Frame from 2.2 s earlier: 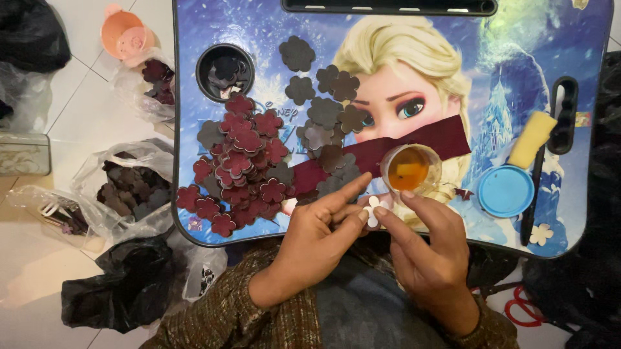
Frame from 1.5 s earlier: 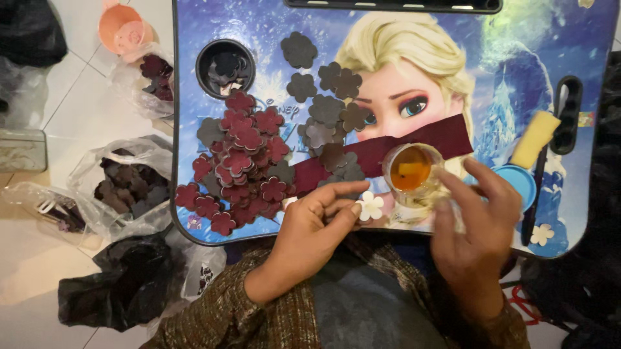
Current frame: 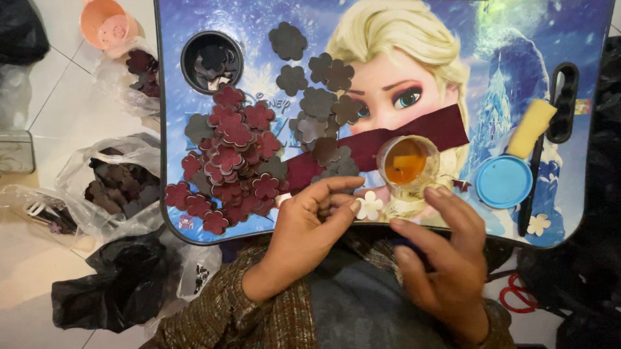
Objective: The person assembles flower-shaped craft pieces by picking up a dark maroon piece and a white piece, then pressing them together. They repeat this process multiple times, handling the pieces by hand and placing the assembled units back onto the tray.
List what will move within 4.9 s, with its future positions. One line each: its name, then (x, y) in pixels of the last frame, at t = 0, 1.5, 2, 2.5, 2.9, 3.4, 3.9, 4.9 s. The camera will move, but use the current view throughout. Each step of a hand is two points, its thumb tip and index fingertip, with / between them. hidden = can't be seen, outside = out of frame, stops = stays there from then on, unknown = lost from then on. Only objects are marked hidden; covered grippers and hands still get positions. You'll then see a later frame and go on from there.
small maroon flower piece with white back: (369, 206) (368, 249) (400, 227) (384, 229) (377, 229) (371, 230) (376, 234) (361, 223)
dark brown flower piece: hidden (297, 206) (297, 206) (297, 206) (297, 212) (297, 213) (322, 211) (351, 218)
left hand: (356, 206)/(360, 182) (357, 237)/(370, 201) (271, 202)/(270, 185) (291, 223)/(280, 199) (285, 215)/(277, 207) (294, 216)/(288, 205) (309, 213)/(313, 186) (325, 207)/(349, 189)
right hand: (402, 246)/(400, 222) (383, 249)/(409, 206) (415, 232)/(448, 198) (401, 235)/(424, 204) (393, 235)/(415, 205) (388, 234)/(408, 205) (394, 240)/(416, 195) (379, 224)/(397, 175)

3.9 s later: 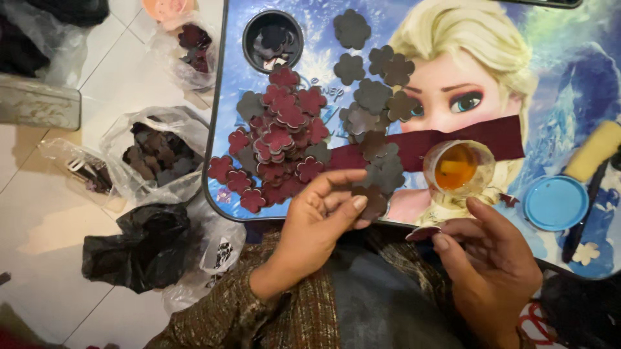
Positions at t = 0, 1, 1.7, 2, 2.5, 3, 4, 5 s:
small maroon flower piece with white back: (423, 234) (410, 220) (401, 215) (399, 215) (393, 212) (393, 212) (396, 212) (398, 211)
dark brown flower piece: (370, 203) (397, 214) (397, 211) (395, 211) (391, 211) (393, 210) stops
left hand: (359, 202)/(364, 176) (375, 198)/(398, 184) (376, 196)/(399, 184) (375, 198)/(398, 186) (386, 214)/(388, 179) (389, 217)/(389, 179) (387, 212)/(386, 180) (389, 223)/(384, 177)
right hand: (441, 242)/(474, 200) (430, 223)/(456, 176) (418, 218)/(445, 173) (414, 217)/(442, 173) (435, 216)/(463, 175) (409, 222)/(431, 175) stops

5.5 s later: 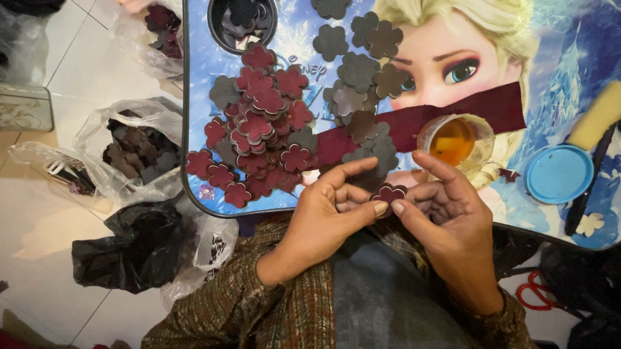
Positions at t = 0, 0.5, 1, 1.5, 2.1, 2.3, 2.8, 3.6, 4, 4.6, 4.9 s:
small maroon flower piece with white back: (390, 196) (389, 196) (390, 196) (387, 202) (388, 207) (391, 202) (384, 217) (214, 151) (205, 160) hidden hidden
dark brown flower piece: (390, 194) (389, 194) (390, 194) (387, 200) (388, 205) (391, 200) (384, 217) (214, 150) (204, 159) hidden hidden
left hand: (380, 208)/(372, 162) (378, 206)/(372, 162) (379, 208)/(372, 160) (381, 201)/(376, 158) (383, 207)/(379, 165) (381, 200)/(374, 158) (388, 220)/(386, 173) (223, 155)/(179, 107) (212, 157)/(158, 117) (202, 184)/(119, 145) (187, 174)/(112, 130)
right hand: (399, 205)/(418, 155) (397, 204)/(415, 153) (397, 203)/(415, 152) (398, 207)/(416, 155) (402, 205)/(422, 152) (397, 217)/(423, 155) (386, 234)/(423, 159) (368, 213)/(423, 167) (328, 196)/(321, 164) (252, 191)/(238, 153) (226, 186)/(191, 153)

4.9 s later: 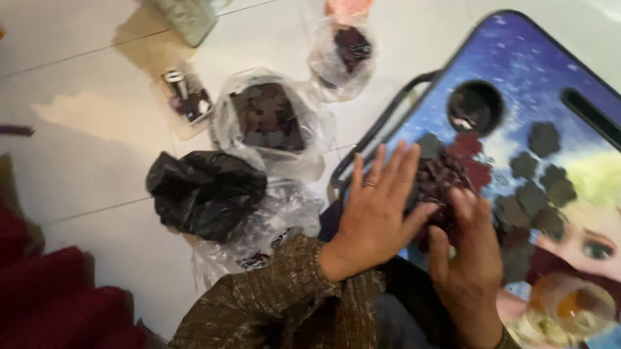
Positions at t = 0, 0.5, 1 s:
left hand: (438, 210)/(414, 145) (325, 171)/(317, 149) (312, 190)/(300, 181)
right hand: (440, 232)/(467, 203) (432, 253)/(491, 247) (434, 252)/(495, 246)

